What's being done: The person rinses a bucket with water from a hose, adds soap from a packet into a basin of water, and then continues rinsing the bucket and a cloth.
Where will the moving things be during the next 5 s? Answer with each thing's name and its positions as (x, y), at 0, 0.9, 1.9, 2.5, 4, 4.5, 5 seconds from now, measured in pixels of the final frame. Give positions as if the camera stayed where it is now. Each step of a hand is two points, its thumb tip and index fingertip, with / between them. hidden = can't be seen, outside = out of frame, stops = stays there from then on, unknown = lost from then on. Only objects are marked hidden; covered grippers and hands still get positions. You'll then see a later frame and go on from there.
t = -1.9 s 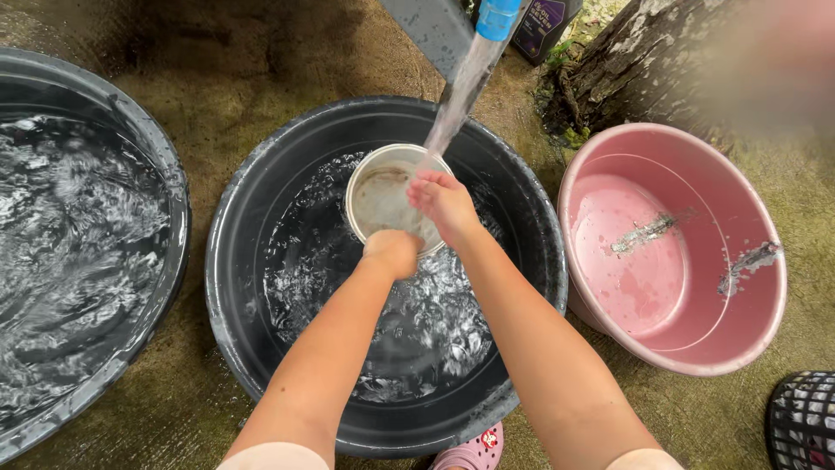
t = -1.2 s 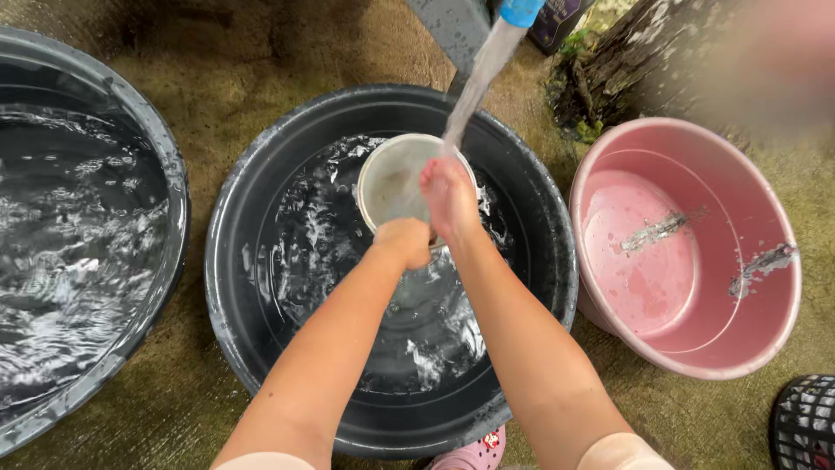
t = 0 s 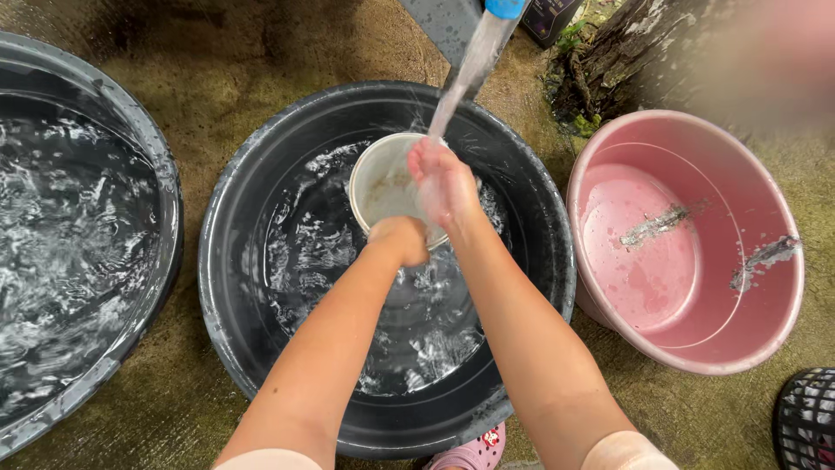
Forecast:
small white plastic bucket: (403, 191) (405, 187) (413, 180) (410, 180) (53, 226) (408, 233) (419, 260)
left hand: (418, 256)/(413, 244) (413, 247)/(417, 243) (405, 212)/(346, 198) (395, 219)/(356, 188) (53, 300)/(121, 261) (362, 287)/(380, 284) (371, 306)/(380, 304)
right hand: (428, 152)/(423, 141) (455, 200)/(466, 155) (448, 206)/(450, 186) (444, 194)/(448, 187) (25, 248)/(71, 168) (453, 233)/(473, 214) (450, 270)/(473, 254)

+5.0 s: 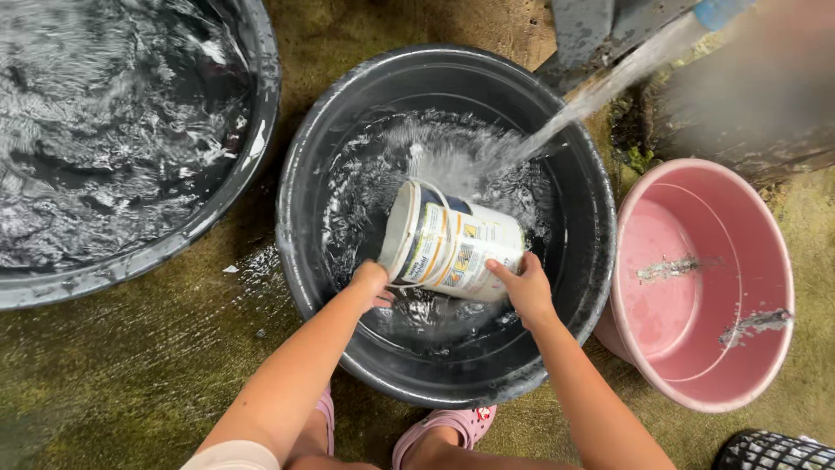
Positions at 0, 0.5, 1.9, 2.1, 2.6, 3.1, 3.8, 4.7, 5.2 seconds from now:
small white plastic bucket: (453, 243) (425, 225) (376, 94) (435, 159) (482, 171) (488, 158) (485, 163) stops
left hand: (386, 270)/(392, 271) (372, 242)/(374, 233) (276, 155)/(288, 121) (379, 150)/(367, 90) (453, 150)/(466, 102) (447, 157)/(462, 100) (476, 203)/(463, 141) (456, 228)/(439, 160) (458, 228)/(433, 166)
right hand: (491, 263)/(512, 256) (472, 251)/(481, 243) (501, 120)/(489, 116) (553, 138)/(545, 133) (515, 139)/(512, 132) (475, 192)/(482, 180) (479, 196)/(491, 163) (482, 192)/(485, 172) (484, 191)/(485, 174)

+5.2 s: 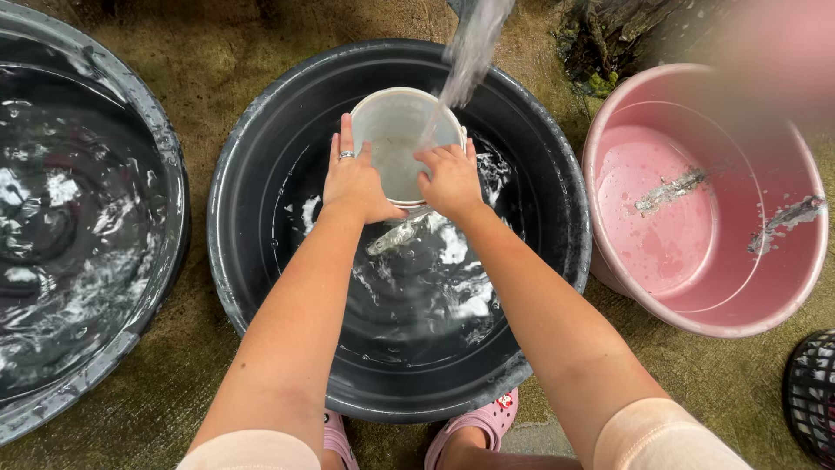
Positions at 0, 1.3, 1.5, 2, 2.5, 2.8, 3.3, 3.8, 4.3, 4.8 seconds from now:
left hand: (406, 222)/(362, 171) (408, 220)/(366, 177) (410, 220)/(372, 165) (412, 220)/(370, 174) (411, 220)/(372, 176) stops
right hand: (423, 175)/(419, 158) (424, 176)/(418, 164) (422, 179)/(419, 171) stops

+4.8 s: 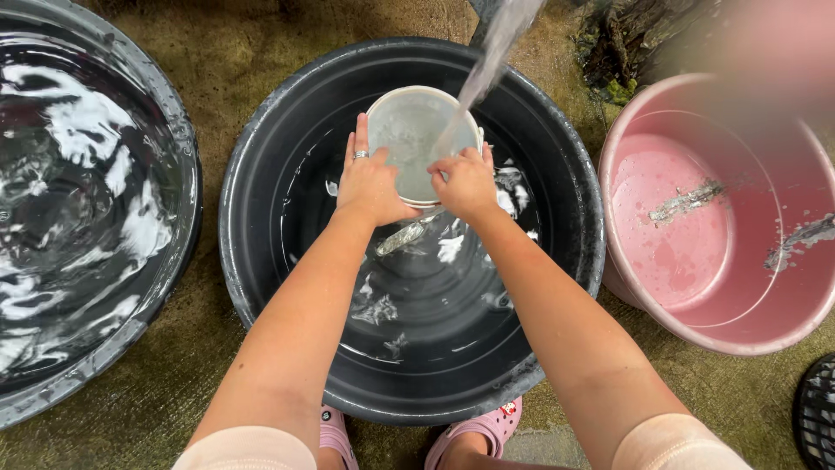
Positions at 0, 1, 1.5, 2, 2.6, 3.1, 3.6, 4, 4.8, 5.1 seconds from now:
small white plastic bucket: (421, 145) (422, 153) (426, 123) (93, 120) (17, 137) (384, 148) (417, 135) (419, 140) (393, 228) (380, 232)
left hand: (424, 217)/(390, 176) (409, 190)/(369, 167) (384, 174)/(369, 161) (11, 205)/(102, 164) (51, 224)/(128, 173) (346, 164)/(285, 110) (389, 152)/(370, 83) (380, 170)/(355, 110) (348, 239)/(350, 242) (341, 248)/(342, 254)
right hand: (435, 175)/(432, 173) (492, 154)/(476, 148) (475, 159)/(440, 163) (233, 81)/(226, 52) (76, 157)/(19, 23) (445, 97)/(443, 91) (429, 124)/(424, 115) (409, 215)/(418, 196) (409, 228)/(452, 176) (389, 229)/(440, 179)

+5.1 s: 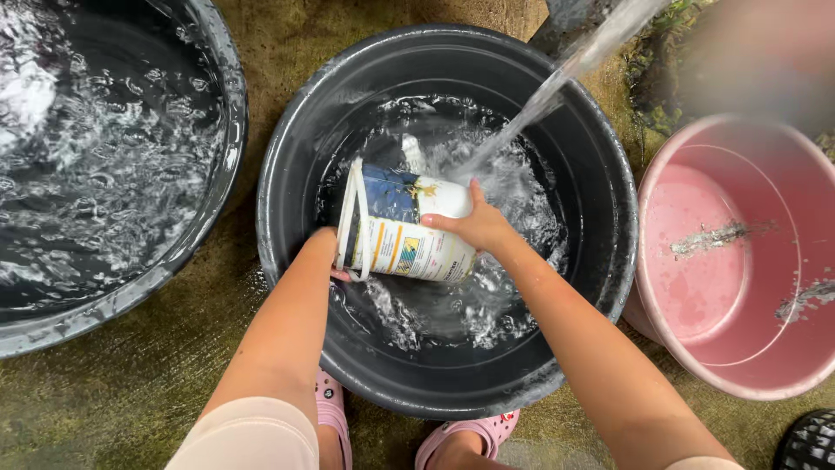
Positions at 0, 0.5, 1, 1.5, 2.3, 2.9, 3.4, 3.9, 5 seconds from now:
small white plastic bucket: (408, 225) (400, 211) (269, 112) (51, 151) (414, 139) (463, 155) (466, 149) (464, 170) (453, 148)
left hand: (363, 233)/(362, 239) (342, 239)/(339, 224) (154, 166)/(166, 133) outside/(64, 159) (335, 135)/(327, 95) (422, 146)/(405, 98) (461, 176)/(446, 155) (439, 159)/(444, 150) (418, 166)/(415, 105)
right hand: (429, 224)/(481, 184) (449, 236)/(486, 197) (357, 173)/(435, 62) (171, 229)/(190, 65) (511, 115)/(506, 115) (497, 156)/(511, 120) (510, 79)/(505, 68) (486, 118)/(479, 111) (499, 169)/(521, 110)

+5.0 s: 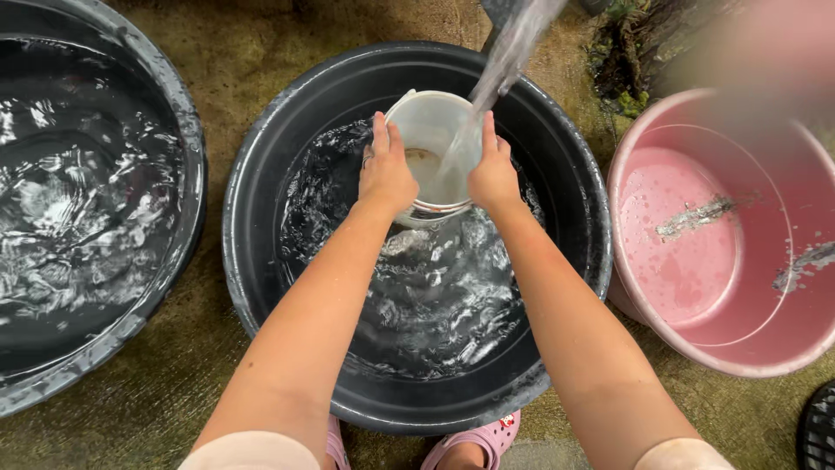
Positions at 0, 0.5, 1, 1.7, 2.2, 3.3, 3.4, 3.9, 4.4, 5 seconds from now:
small white plastic bucket: (432, 157) (432, 154) (429, 154) (432, 157) (429, 160) (414, 155) (417, 160) (423, 155) stops
left hand: (400, 179)/(388, 121) (397, 175)/(386, 122) (396, 174)/(390, 123) (397, 178)/(390, 128) (395, 177)/(388, 134) (384, 180)/(374, 125) (384, 184)/(371, 127) (389, 183)/(380, 133) (400, 185)/(388, 126) (401, 184)/(346, 148)
right hand: (482, 170)/(494, 110) (480, 174)/(491, 112) (479, 176)/(492, 112) (479, 181)/(492, 117) (474, 179)/(491, 117) (462, 174)/(473, 128) (462, 178)/(471, 127) (457, 182)/(481, 130) (456, 184)/(493, 112) (465, 173)/(491, 111)

